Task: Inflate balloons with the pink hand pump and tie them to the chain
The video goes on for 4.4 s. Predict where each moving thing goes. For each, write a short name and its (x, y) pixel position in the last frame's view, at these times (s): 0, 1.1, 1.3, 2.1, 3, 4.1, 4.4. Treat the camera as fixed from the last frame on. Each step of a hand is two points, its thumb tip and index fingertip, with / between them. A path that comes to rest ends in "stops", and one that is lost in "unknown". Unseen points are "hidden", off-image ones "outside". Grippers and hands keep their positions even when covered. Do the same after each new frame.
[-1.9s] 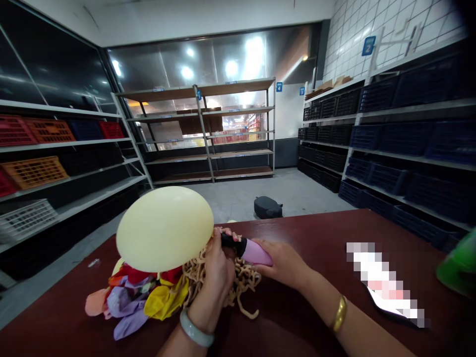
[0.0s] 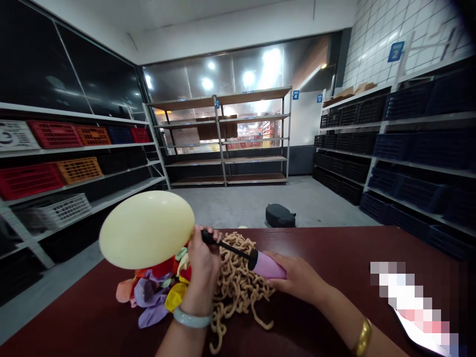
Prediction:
pale yellow balloon: (147, 229) (181, 222) (131, 234) (181, 224) (159, 230) (201, 222) (198, 219)
pink hand pump: (263, 264) (265, 261) (263, 264) (268, 259) (271, 260) (273, 267) (274, 267)
left hand: (201, 224)/(204, 230) (231, 229)/(233, 236) (202, 223)/(205, 228) (239, 233)/(241, 238) (215, 226)/(217, 232) (246, 236)/(248, 238) (239, 233)/(241, 236)

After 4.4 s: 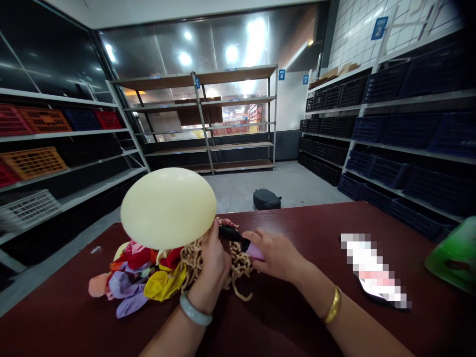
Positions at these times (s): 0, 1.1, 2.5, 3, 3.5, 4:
pale yellow balloon: (169, 208) (249, 198) (261, 195) (245, 182) (209, 199) (211, 177)
pink hand pump: (252, 248) (307, 243) stops
short tan cord piece: (240, 295) (240, 295) (240, 295) (240, 295) (239, 308) (240, 225)
left hand: (215, 219)/(218, 221) (251, 236)/(250, 254) (260, 244)/(260, 253) (241, 228)/(239, 241) (211, 214)/(211, 221) (214, 216)/(214, 221)
right hand: (253, 260)/(244, 236) (250, 240)/(245, 249) (256, 231)/(255, 223) (239, 228)/(239, 231) (233, 304)/(232, 296) (242, 220)/(246, 223)

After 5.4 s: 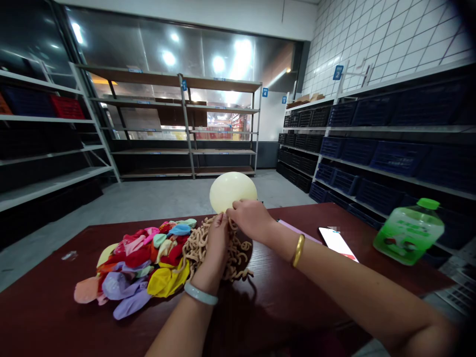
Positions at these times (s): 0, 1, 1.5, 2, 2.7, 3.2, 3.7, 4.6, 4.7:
pale yellow balloon: (234, 191) (221, 189) (253, 185) (246, 186) (235, 184) (235, 192) (236, 196) (242, 188) (236, 189)
short tan cord piece: (230, 218) (223, 220) (223, 217) (230, 221) (239, 225) (239, 227) (245, 226) stops
left hand: (231, 213)/(231, 214) (227, 214)/(222, 217) (230, 216)/(225, 220) (234, 217)/(226, 222) (238, 223)/(240, 224) (235, 231)/(239, 228) (242, 223)/(245, 225) stops
right hand: (232, 217)/(234, 217) (229, 221)/(231, 226) unknown

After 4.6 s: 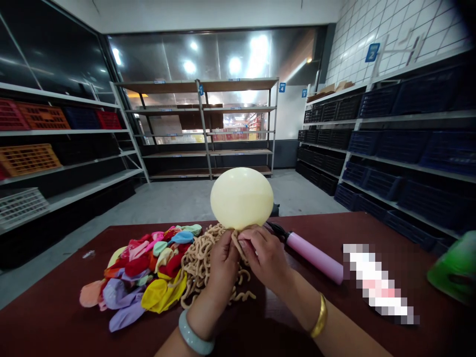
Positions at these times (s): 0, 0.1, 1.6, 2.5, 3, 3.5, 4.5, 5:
pale yellow balloon: (242, 198) (235, 199) (233, 198) (236, 199) (230, 203) (238, 200) (232, 184) (257, 216)
short tan cord piece: (237, 242) (239, 241) (239, 245) (244, 239) (257, 237) (243, 232) (237, 202) hidden
left hand: (239, 238)/(244, 240) (238, 239)/(244, 240) (236, 243)/(242, 241) (240, 235)/(243, 239) (254, 240)/(256, 248) (243, 234)/(246, 237) (244, 239)/(250, 239) (262, 260)/(269, 253)
right hand: (243, 241)/(239, 241) (244, 240)/(243, 237) (243, 240)/(240, 237) (248, 226)/(246, 233) (261, 219)/(261, 226) (247, 230)/(246, 231) (237, 194)/(237, 196) (219, 237)/(213, 234)

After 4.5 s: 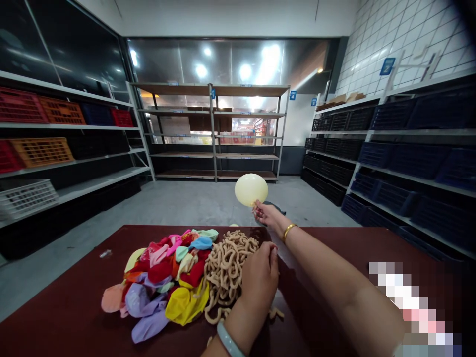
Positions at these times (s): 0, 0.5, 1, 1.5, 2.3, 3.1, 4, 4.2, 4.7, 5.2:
pale yellow balloon: (251, 189) (280, 225) stops
pink hand pump: (333, 264) (333, 264) (333, 264) (333, 264) (333, 264) (310, 243) (280, 258) (281, 258) stops
light blue balloon: (202, 242) (202, 242) (202, 242) (208, 235) (276, 238) (232, 225) (235, 226) (236, 226) (235, 226) (242, 233)
left hand: (274, 251)/(278, 250) (300, 276)/(305, 269) (301, 279)/(305, 272) (261, 251)/(268, 245) (280, 243)/(285, 252) (235, 226)/(239, 219) (252, 227)/(248, 222) (253, 228)/(249, 222) (257, 230)/(248, 219) (263, 234)/(262, 229)
right hand: (256, 201)/(254, 202) (244, 246)/(238, 242) (233, 240)/(222, 243) (210, 228)/(214, 235) (277, 238)/(268, 231) (309, 254)/(308, 239) (280, 271)/(279, 250) (282, 269)/(281, 248) (283, 269)/(281, 244) (283, 266)/(281, 241)

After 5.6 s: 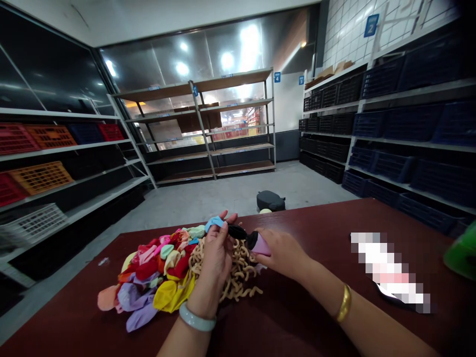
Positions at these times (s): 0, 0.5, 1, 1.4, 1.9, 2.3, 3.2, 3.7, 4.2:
pink hand pump: (260, 243) (247, 248) (250, 245) (249, 246) (245, 254) (250, 248) (250, 251) (250, 249) (249, 253)
light blue balloon: (214, 222) (179, 218) (184, 216) (200, 218) (141, 229) (196, 211) (130, 226) (192, 220) (136, 227)
left hand: (229, 223)/(226, 213) (200, 218)/(193, 209) (206, 218)/(207, 217) (220, 223)/(221, 225) (168, 221)/(171, 226) (217, 222)/(219, 222) (166, 220)/(168, 225) (222, 224)/(223, 230) (174, 219)/(176, 225)
right hand: (256, 254)/(255, 232) (249, 263)/(244, 231) (252, 258)/(248, 230) (250, 261)/(246, 230) (249, 268)/(243, 237) (250, 263)/(243, 233) (254, 267)/(245, 237) (251, 263)/(246, 234) (251, 267)/(245, 237)

